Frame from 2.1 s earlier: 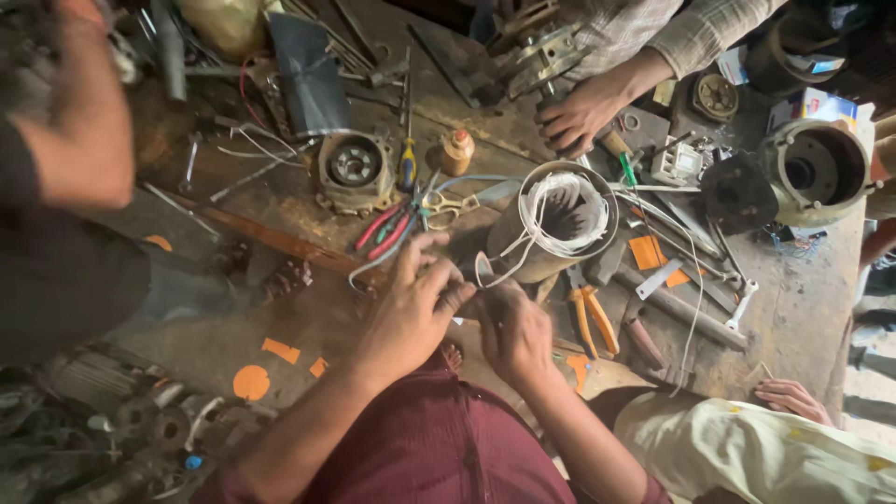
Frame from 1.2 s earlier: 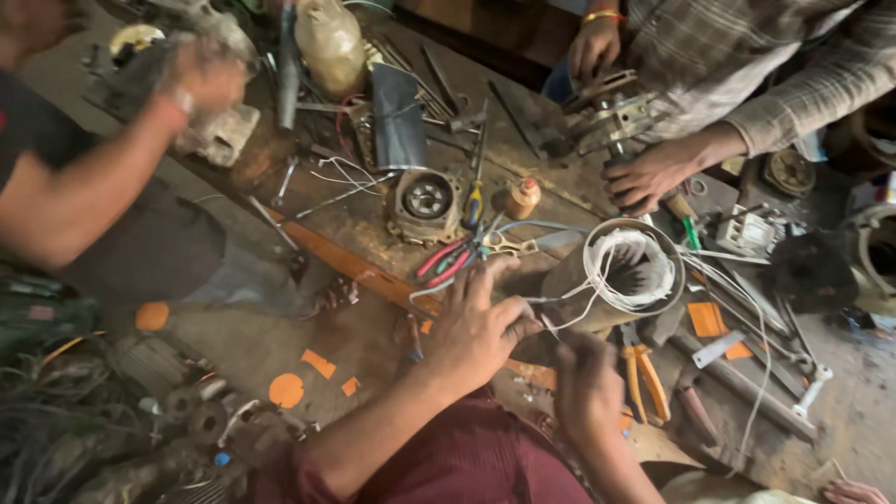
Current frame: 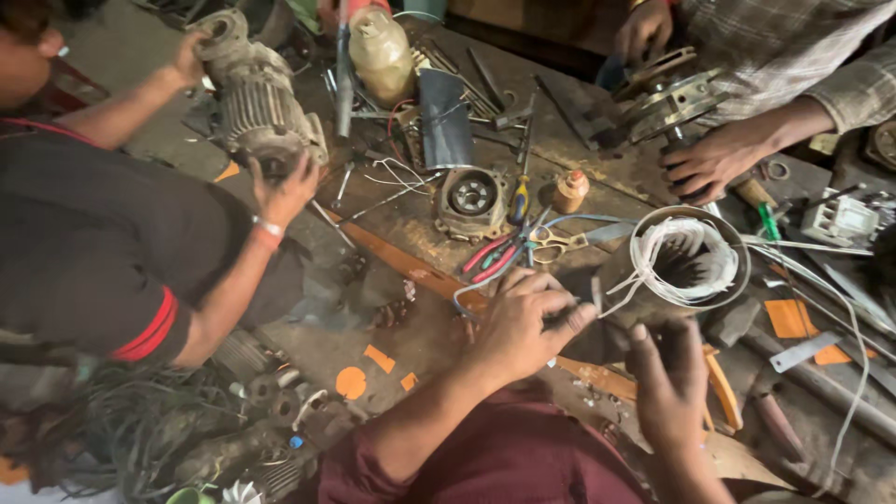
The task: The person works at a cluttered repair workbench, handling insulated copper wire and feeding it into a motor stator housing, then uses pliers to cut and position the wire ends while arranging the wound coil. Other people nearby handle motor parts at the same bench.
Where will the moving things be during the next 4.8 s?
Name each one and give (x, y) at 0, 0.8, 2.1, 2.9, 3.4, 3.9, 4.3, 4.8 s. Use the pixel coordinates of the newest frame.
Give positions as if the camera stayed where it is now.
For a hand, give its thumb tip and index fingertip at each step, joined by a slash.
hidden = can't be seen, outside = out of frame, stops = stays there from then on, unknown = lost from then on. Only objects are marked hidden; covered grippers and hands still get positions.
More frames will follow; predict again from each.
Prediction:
black insulating tape roll: (592, 294) hidden (696, 340) (533, 298) (519, 285) (533, 260) (532, 250) (526, 303)
blue-grey power cable: (475, 284) (495, 305) (507, 258) (469, 233) (458, 227) (441, 226) (440, 221) (434, 217)
left hand: (592, 320)/(573, 306) (627, 335)/(605, 329) (537, 314)/(535, 296) (488, 281)/(501, 270) (494, 277)/(507, 265) (495, 265)/(497, 252) (507, 262)/(509, 251) (501, 275)/(512, 260)
right hand: (634, 329)/(635, 319) (614, 354)/(599, 336) (748, 342)/(715, 326) (525, 316)/(526, 318) (510, 304)/(514, 300) (525, 287)/(551, 256) (532, 287)/(558, 259) (542, 308)/(568, 302)

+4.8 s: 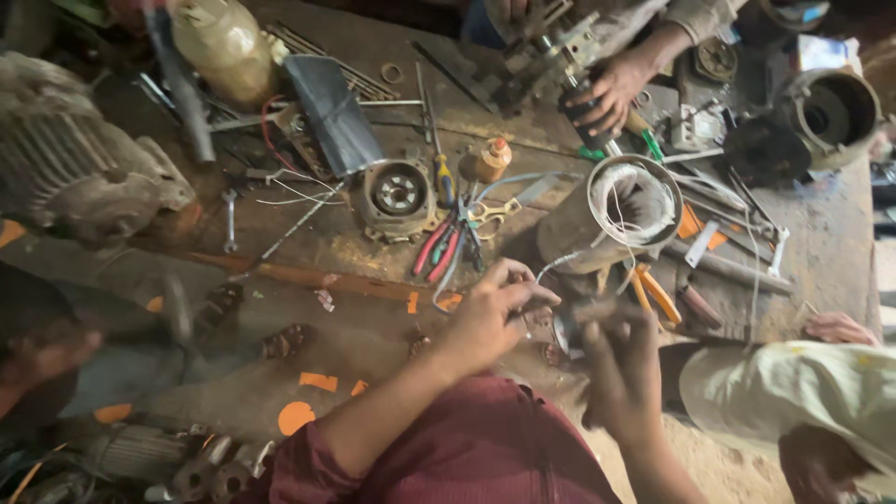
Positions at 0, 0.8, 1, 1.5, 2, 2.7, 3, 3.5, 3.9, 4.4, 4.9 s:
black insulating tape roll: (567, 333) (586, 291) (596, 306) (603, 294) (645, 353) (670, 336) (695, 342) (645, 309) (666, 314) (673, 338) (652, 288)
blue-grey power cable: (445, 279) (481, 289) (469, 292) (493, 295) (544, 279) (609, 314) (587, 339) (574, 332) (598, 300) (605, 285) (572, 338)
left hand: (549, 320)/(547, 299) (569, 320)/(565, 300) (571, 295)/(553, 302) (592, 317)/(585, 299) (598, 314)/(607, 301) (668, 337)/(666, 317) (672, 347)/(671, 328) (658, 324)/(632, 326) (664, 339)/(641, 324) (666, 333)/(656, 318) (673, 308)/(635, 302)
right hand: (589, 334)/(606, 319) (610, 338)/(619, 307) (590, 334)/(606, 322) (631, 329)/(638, 309) (658, 328)/(677, 325) (684, 370)/(697, 341) (715, 366)/(721, 346) (644, 337)/(652, 325) (711, 336)/(705, 314) (695, 329)/(703, 315) (658, 319)/(661, 301)

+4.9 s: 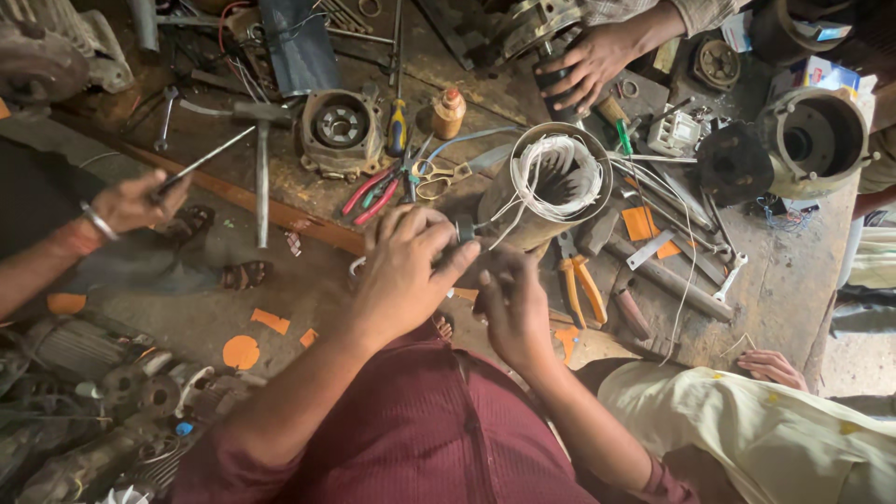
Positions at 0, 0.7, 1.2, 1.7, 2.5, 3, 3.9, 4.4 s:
black insulating tape roll: (465, 231) (500, 251) (483, 250) (476, 232) (487, 232) hidden hidden (571, 272)
blue-grey power cable: (358, 263) (353, 263) (352, 253) (352, 244) (348, 248) (359, 259) (351, 267) (397, 298)
left hand: (475, 255)/(450, 245) (470, 271)/(470, 243) (467, 232)/(450, 226) (478, 229)/(458, 227) (474, 228)/(458, 222) (497, 253)/(477, 246) (499, 274)/(480, 257) (465, 228)/(467, 214)
right hand: (486, 277)/(496, 259) (529, 259)/(533, 237) (502, 256)/(515, 237) (500, 258)/(509, 247) (493, 260)/(491, 233) (507, 267)/(507, 235) (528, 328)/(515, 306) (531, 285)/(540, 267)

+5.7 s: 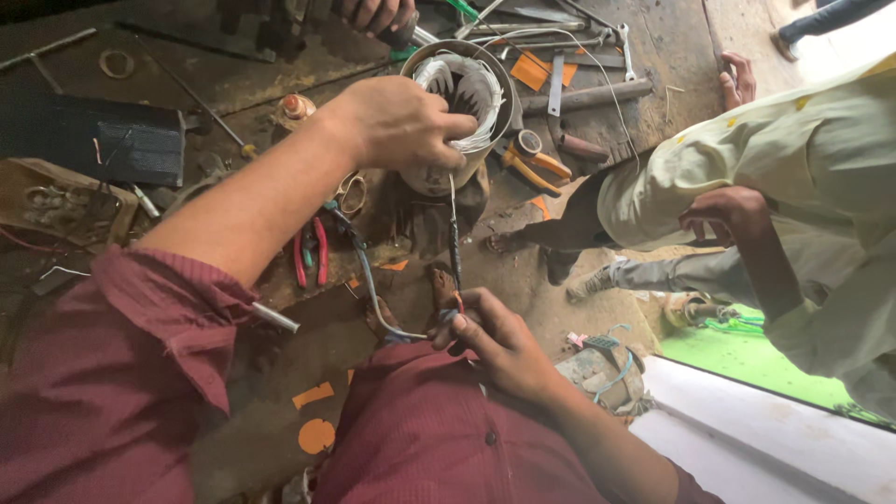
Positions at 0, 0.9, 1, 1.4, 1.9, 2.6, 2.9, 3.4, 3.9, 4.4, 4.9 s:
long white stator lead wire: (595, 59) (595, 59) (595, 59) (595, 59) (595, 59) (595, 59) (595, 59) (595, 59) (530, 49) (547, 86) (523, 132)
blue-grey power cable: (375, 304) (365, 257) (365, 259) (368, 276) (369, 284) (366, 274) (369, 274) (379, 309) stops
left hand: (433, 149)/(437, 157) (454, 320)/(479, 301) (446, 323)/(474, 302) (479, 323)/(468, 317) (474, 324)/(474, 345) (483, 333)/(455, 321) (493, 332)/(486, 318) (479, 166)/(470, 158) (494, 140)/(490, 127) (539, 113)/(555, 77) (549, 146)/(546, 124)
right hand: (455, 317)/(443, 307) (477, 325)/(482, 305) (472, 334)/(480, 304) (470, 335)/(470, 327) (473, 350)/(477, 344) (474, 341)/(470, 335) (474, 336)/(472, 330) (567, 245)/(589, 209) (559, 64)/(565, 14) (611, 120)/(613, 114) (564, 141)/(575, 130)

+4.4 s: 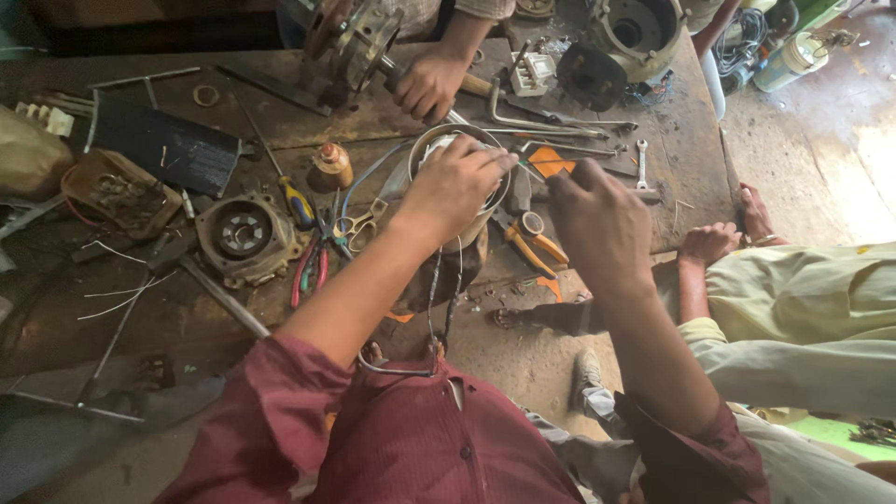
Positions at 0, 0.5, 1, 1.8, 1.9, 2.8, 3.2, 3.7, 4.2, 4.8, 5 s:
long white stator lead wire: (529, 168) (506, 206) (493, 226) (414, 330) (408, 338) (401, 328) (411, 333) (395, 332) (391, 326) (387, 173) (385, 194)
blue-grey power cable: (363, 357) (363, 357) (363, 357) (363, 357) (363, 357) (363, 357) (363, 357) (363, 357) (349, 375) (393, 329) (393, 329)
left hand: (497, 185)/(514, 157) (500, 214)/(500, 195) (460, 219)/(480, 212) (406, 237)/(409, 224) (405, 239)/(407, 226) (397, 256)/(396, 234) (404, 253)/(399, 227) (404, 256)/(399, 233) (356, 348)/(390, 341) (383, 163)/(363, 156) (371, 185)/(359, 179)
right hand: (552, 201)/(555, 196) (507, 211)/(521, 203) (516, 240)/(518, 225) (410, 386)/(422, 373) (401, 377)/(409, 362) (395, 370)/(426, 314) (404, 358)/(421, 355) (399, 358)/(410, 351) (393, 365)/(401, 353) (526, 337)/(530, 313) (602, 213)/(604, 203)

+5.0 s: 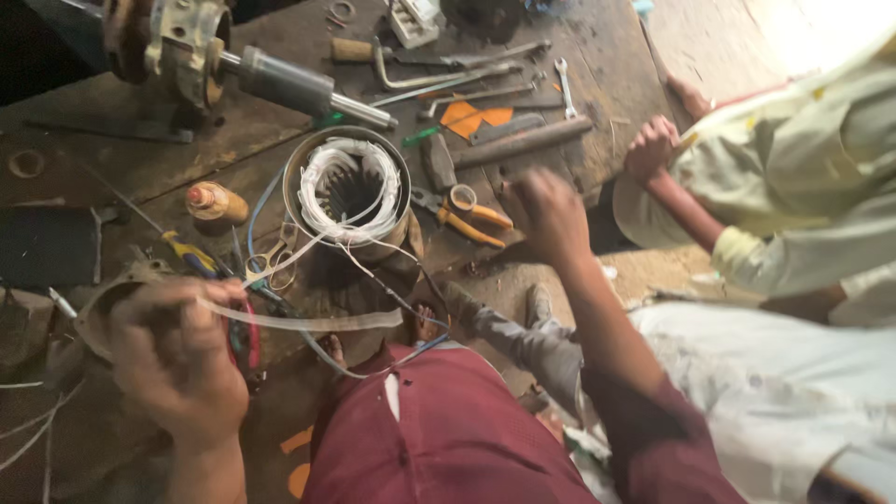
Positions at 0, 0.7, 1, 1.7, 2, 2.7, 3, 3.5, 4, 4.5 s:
long white stator lead wire: (231, 297) (318, 347) (376, 342) (461, 293) (454, 303) (484, 315) (487, 315) (499, 331) (464, 339) (463, 334)
flat steel blade: (507, 129) (513, 92) (516, 72) (456, 269) (450, 260) (462, 277) (456, 272) (477, 287) (467, 272) (457, 256)
left hand: (199, 308)/(188, 296) (314, 355)/(302, 341) (385, 352)/(373, 342) (461, 320)/(456, 301) (464, 333)/(452, 314) (487, 341)/(473, 327) (493, 345)/(484, 332) (505, 354)/(485, 360) (458, 354)/(439, 356) (462, 356)/(456, 346)
right hand: (507, 193)/(507, 181) (486, 124)/(478, 105) (577, 104)/(585, 91) (503, 340)/(472, 283) (489, 337)/(452, 287) (517, 348)/(476, 304) (512, 348)/(481, 304) (547, 349)/(521, 312) (595, 242)/(579, 225) (477, 351)/(450, 281)

